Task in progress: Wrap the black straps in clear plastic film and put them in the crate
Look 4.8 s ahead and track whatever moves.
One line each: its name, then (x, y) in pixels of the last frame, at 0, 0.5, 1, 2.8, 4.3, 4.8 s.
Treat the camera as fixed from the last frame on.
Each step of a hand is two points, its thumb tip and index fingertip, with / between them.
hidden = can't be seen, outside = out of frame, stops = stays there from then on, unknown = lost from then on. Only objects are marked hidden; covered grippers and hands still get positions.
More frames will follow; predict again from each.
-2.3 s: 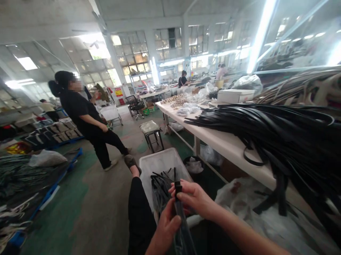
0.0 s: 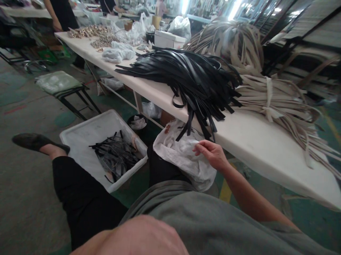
clear plastic film sleeve: (189, 146) (141, 172) (131, 172) (132, 156) hidden hidden
left hand: (98, 216)/(126, 192) (143, 165)/(144, 160) (132, 165)/(130, 163) unknown
right hand: (196, 145)/(194, 147) (127, 156)/(130, 160) (88, 132)/(96, 138) (112, 107)/(115, 110) (166, 64)/(170, 55) (180, 60)/(185, 60)

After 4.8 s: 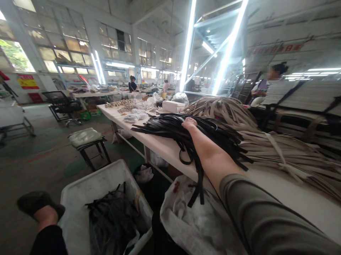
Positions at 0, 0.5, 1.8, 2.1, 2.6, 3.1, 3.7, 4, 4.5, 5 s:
clear plastic film sleeve: hidden outside (108, 250) outside outside outside outside outside outside outside
small bunch of black straps: (186, 124) (188, 108) hidden (138, 246) outside outside outside outside outside outside
right hand: (182, 124)/(186, 123) (186, 108)/(187, 106) unknown

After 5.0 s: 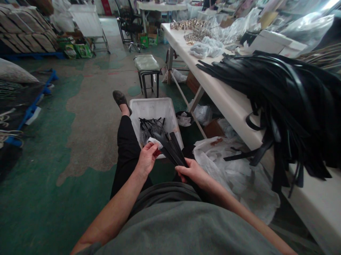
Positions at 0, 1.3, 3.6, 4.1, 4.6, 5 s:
clear plastic film sleeve: (153, 142) (150, 144) hidden (156, 142) (162, 142) (164, 142)
small bunch of black straps: (181, 163) (197, 165) (190, 158) (188, 152) (181, 146) (185, 145)
single black strap: hidden (173, 158) (173, 155) (177, 150) (175, 144) (176, 144)
right hand: (175, 168)/(179, 170) (190, 171)/(190, 167) (186, 164)/(181, 150) (183, 160)/(181, 147) (179, 155)/(177, 142) (179, 154)/(179, 142)

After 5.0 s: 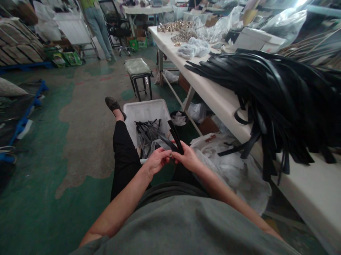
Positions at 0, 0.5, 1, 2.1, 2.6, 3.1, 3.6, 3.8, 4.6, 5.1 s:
clear plastic film sleeve: (159, 145) (158, 145) (148, 142) (172, 156) (156, 175) (165, 191) (178, 176) (164, 185) hidden hidden
small bunch of black straps: (178, 146) (185, 157) (160, 191) (192, 164) (199, 153) (184, 136) (216, 143) (228, 147) (197, 172) (217, 176)
single black strap: (170, 145) (173, 151) (161, 146) (175, 162) (160, 182) (169, 191) (183, 172) (176, 185) hidden hidden
left hand: (169, 150)/(166, 150) (163, 148)/(159, 150) (153, 145)/(148, 148) (160, 142)/(165, 143) (153, 134)/(153, 131) (172, 157)/(177, 155) (179, 179)/(179, 180) (167, 169)/(167, 172) (202, 153)/(200, 155) unknown
right hand: (174, 154)/(173, 143) (177, 158)/(176, 158) (172, 206)/(171, 204) (184, 171)/(185, 171) (190, 160)/(184, 159) (177, 144)/(172, 143) (201, 150)/(197, 150) (214, 150)/(210, 145) (198, 185)/(189, 183) (214, 186)/(200, 180)

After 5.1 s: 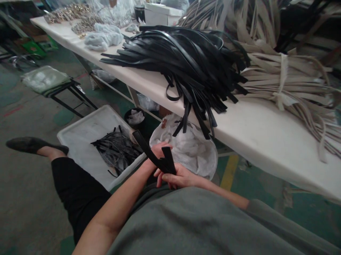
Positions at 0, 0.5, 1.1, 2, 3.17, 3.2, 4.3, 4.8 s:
small bunch of black straps: (165, 164) (165, 165) (108, 173) (108, 154) (139, 165) (139, 165) (129, 157) (130, 161)
clear plastic film sleeve: hidden hidden (92, 179) (105, 174) (64, 180) (63, 181) (91, 152) (103, 151)
single black strap: hidden hidden hidden hidden (121, 167) (121, 168) (120, 160) (114, 157)
right hand: (161, 177)/(153, 177) (160, 177)/(154, 179) (101, 192)/(104, 196) (102, 165)/(107, 164) (134, 176)/(140, 179) (134, 177)/(140, 179) (125, 169)/(131, 173) unknown

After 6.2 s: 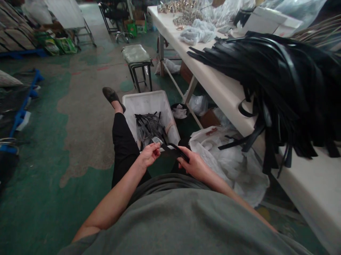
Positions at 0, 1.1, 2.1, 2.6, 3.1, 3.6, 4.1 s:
small bunch of black straps: (183, 154) (191, 173) (221, 179) (254, 171) (194, 166) (232, 175) (256, 160)
clear plastic film sleeve: (158, 142) (158, 153) (170, 160) (156, 177) (156, 117) hidden hidden
single black strap: (172, 147) (160, 158) (194, 171) (176, 177) (156, 111) (159, 119) (159, 119)
left hand: (162, 144)/(159, 145) (143, 113)/(146, 110) (192, 179)/(196, 175) (163, 154)/(162, 155) (148, 107)/(143, 102) (185, 158)/(185, 157) (237, 232)/(235, 232)
right hand: (177, 157)/(172, 147) (185, 180)/(188, 184) (204, 173)/(196, 172) (228, 163)/(221, 161) (194, 169)/(189, 156) (228, 170)/(227, 171) (238, 149)/(236, 154)

